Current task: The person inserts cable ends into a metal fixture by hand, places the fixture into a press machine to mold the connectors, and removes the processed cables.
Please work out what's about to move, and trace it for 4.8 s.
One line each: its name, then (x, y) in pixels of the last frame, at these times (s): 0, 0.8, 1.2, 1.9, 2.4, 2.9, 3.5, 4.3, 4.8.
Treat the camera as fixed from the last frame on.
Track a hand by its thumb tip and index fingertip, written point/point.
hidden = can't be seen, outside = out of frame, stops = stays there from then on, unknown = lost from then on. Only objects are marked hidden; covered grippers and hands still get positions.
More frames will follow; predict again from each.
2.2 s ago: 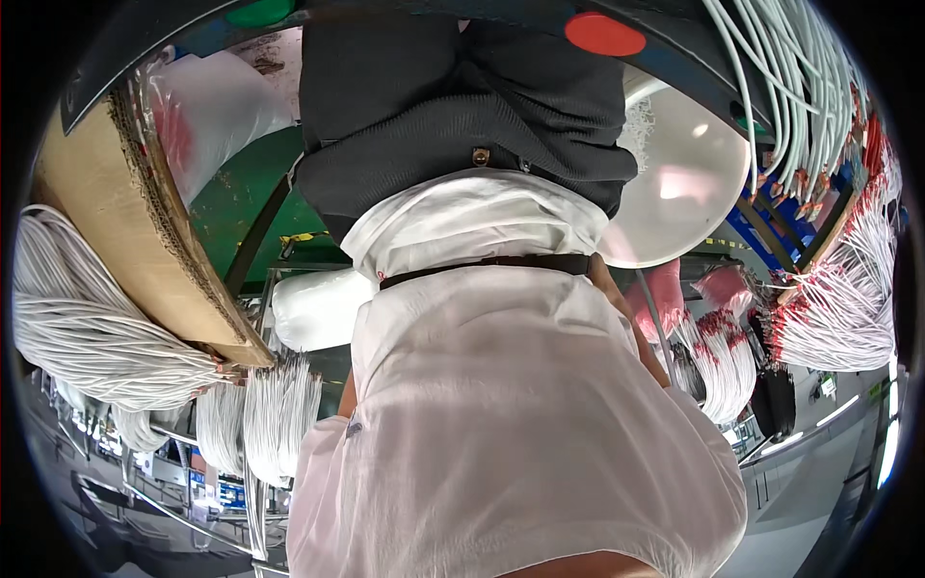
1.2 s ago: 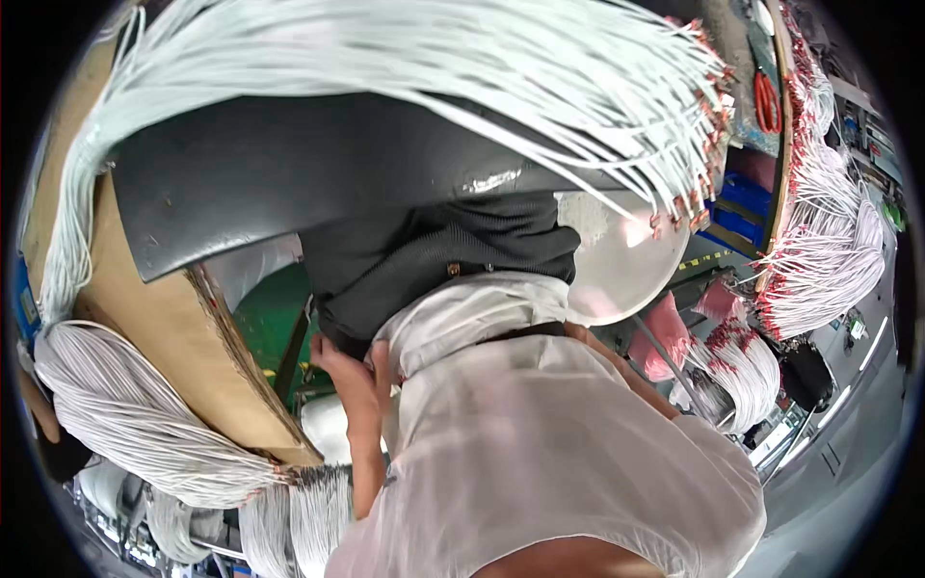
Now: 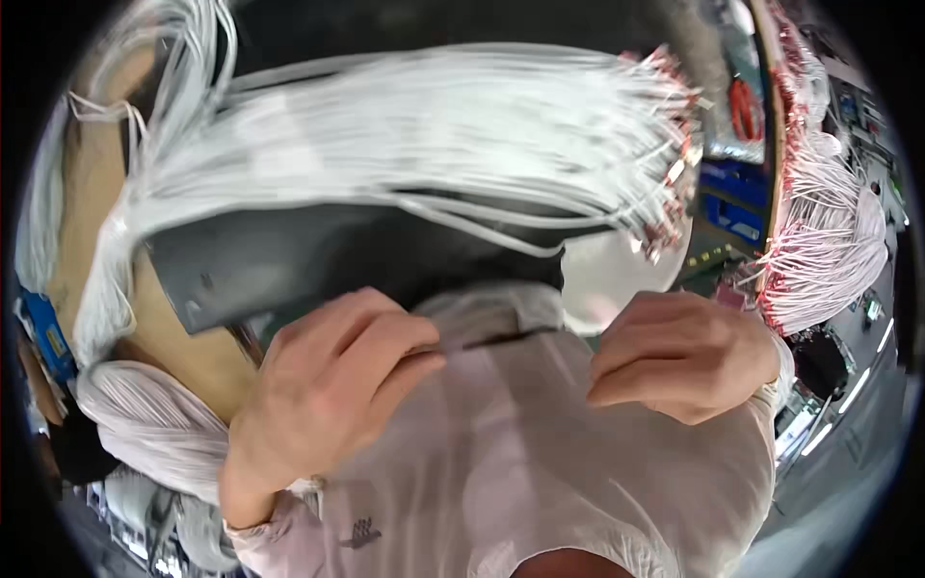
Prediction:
left hand: (413, 350)/(407, 318) (482, 323)/(490, 298) (474, 306)/(484, 289) (538, 316)/(542, 300) (547, 336)/(549, 311) (563, 356)/(565, 333) (573, 360)/(573, 334) (577, 346)/(567, 322) (572, 344)/(557, 329)
right hand: (635, 364)/(602, 350) (486, 366)/(498, 343) (506, 367)/(506, 336) (534, 342)/(538, 312) (564, 331)/(565, 331) (590, 343)/(590, 356) (599, 344)/(603, 352) (597, 339)/(600, 341) (579, 332)/(572, 335)

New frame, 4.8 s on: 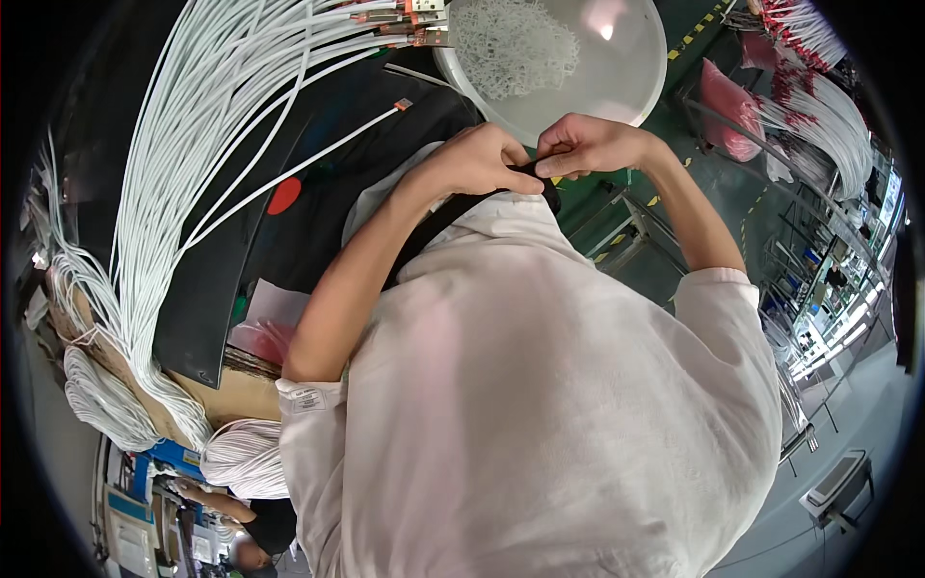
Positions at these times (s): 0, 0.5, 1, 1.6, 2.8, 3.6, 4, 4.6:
left hand: (538, 183)/(521, 174) (533, 173)/(537, 181) (498, 183)/(504, 162) (486, 180)/(486, 172) (527, 206)/(516, 176) (455, 163)/(440, 151) (509, 159)/(503, 147) (511, 178)/(506, 177)
right hand: (545, 163)/(545, 170) (545, 163)/(549, 167) (526, 177)/(542, 184) (511, 184)/(514, 181) (539, 180)/(547, 182) (548, 184)/(559, 191) (536, 166)/(527, 180) (533, 248)/(518, 192)

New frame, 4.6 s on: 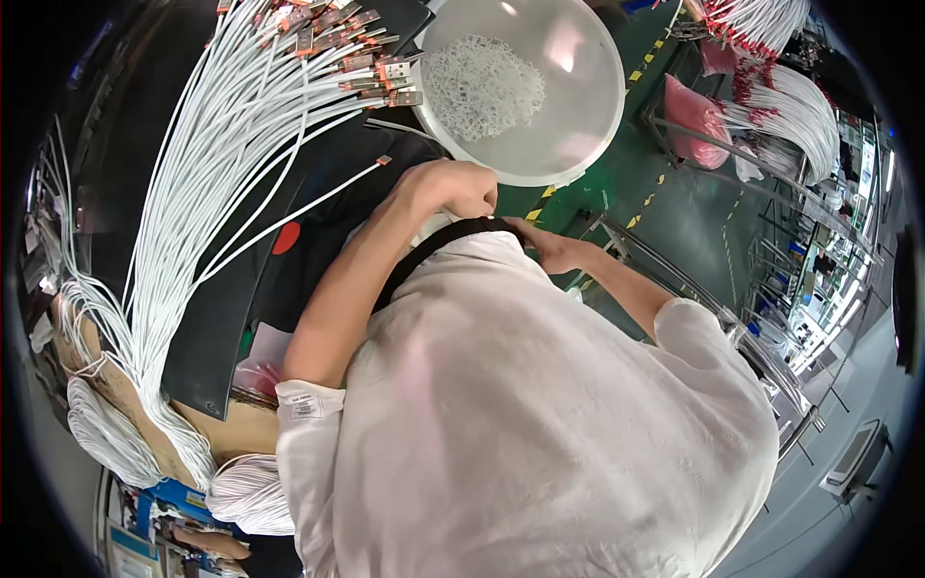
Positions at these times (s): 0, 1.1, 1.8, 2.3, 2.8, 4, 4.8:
bunch of four white USB cables: hidden hidden hidden hidden hidden (75, 146) (180, 209)
left hand: (485, 214)/(481, 214) (441, 182)/(439, 176) (154, 289)/(146, 283) (163, 274)/(138, 261) (145, 276)/(139, 276) (62, 310)/(72, 299) (90, 211)/(100, 189)
right hand: (513, 277)/(494, 227) (519, 272)/(499, 253) (467, 98)/(448, 84) (487, 124)/(472, 114) (272, 249)/(194, 273) unknown

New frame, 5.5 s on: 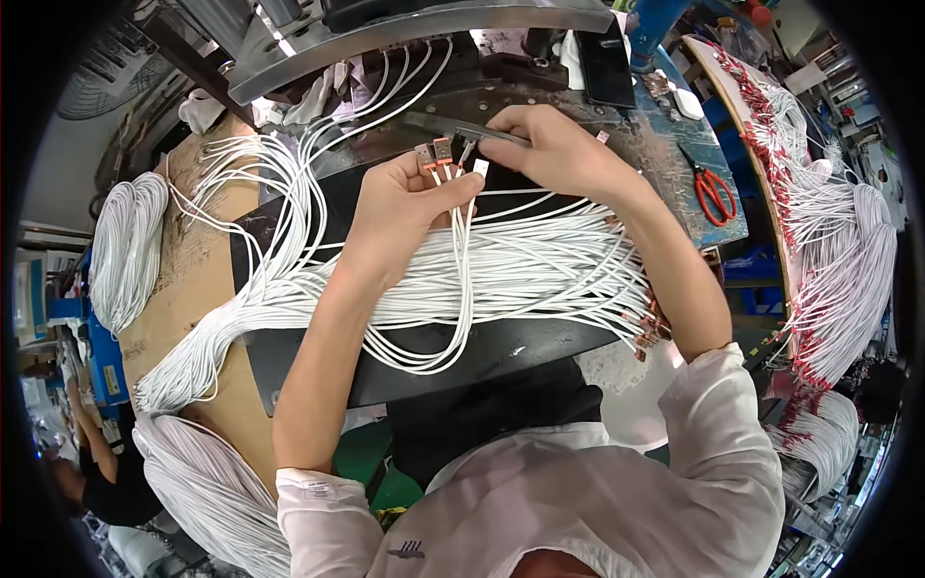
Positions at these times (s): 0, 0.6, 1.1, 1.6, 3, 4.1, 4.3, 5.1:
metal fixture bar: (470, 130) (451, 113) (469, 112) (467, 124) (501, 143) (501, 143) (497, 143) hidden
bunch of four white USB cables: (373, 105) (373, 105) (373, 105) (373, 105) (338, 134) (241, 160) hidden hidden
bunch of four white USB cables: (462, 260) (469, 259) (470, 269) (485, 267) (513, 241) (513, 241) (509, 205) (440, 152)
left hand: (474, 178)/(468, 175) (490, 182)/(485, 175) (480, 170)/(481, 180) (477, 177)/(488, 188) (426, 85)/(432, 55) (293, 217)/(272, 185) (543, 251)/(521, 204) (454, 82)/(432, 91)
right hand: (491, 147)/(500, 144) (485, 125)/(475, 151) (501, 117)/(484, 128) (498, 156)/(490, 139) (482, 22)/(482, 11) (581, 146)/(565, 135) (569, 139)/(556, 119) (513, 1)/outside

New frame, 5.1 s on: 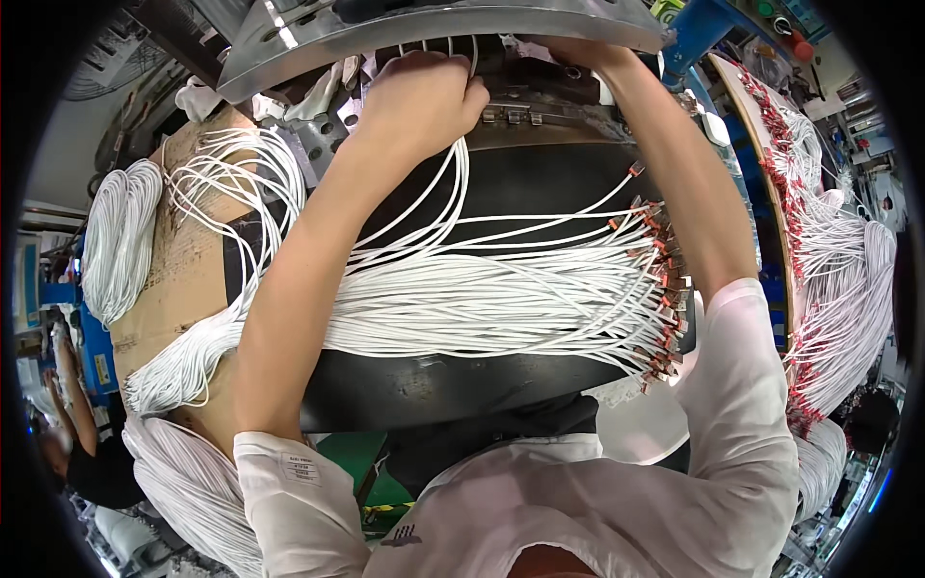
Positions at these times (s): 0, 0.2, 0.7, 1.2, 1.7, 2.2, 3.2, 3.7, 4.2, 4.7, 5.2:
bunch of four white USB cables: hidden hidden hidden hidden hidden hidden hidden (540, 223) (517, 200) (520, 181) (582, 215)
left hand: (477, 85)/(451, 93) (477, 87)/(448, 88) (390, 494)/(422, 459) (369, 417)/(361, 404) (400, 498)/(404, 480) outside (362, 459)/(369, 437) (462, 196)/(477, 174) (439, 246)/(424, 230) (387, 191)/(391, 193) (477, 224)/(463, 227)
right hand: (544, 1)/outside (508, 18)/outside (586, 488)/(545, 470) (619, 365)/(588, 341) (574, 387)/(546, 371) (526, 420)/(505, 405) (520, 419)/(502, 406) (593, 217)/(580, 201) (602, 188)/(590, 166) (613, 234)/(593, 220) (688, 215)/(671, 209)

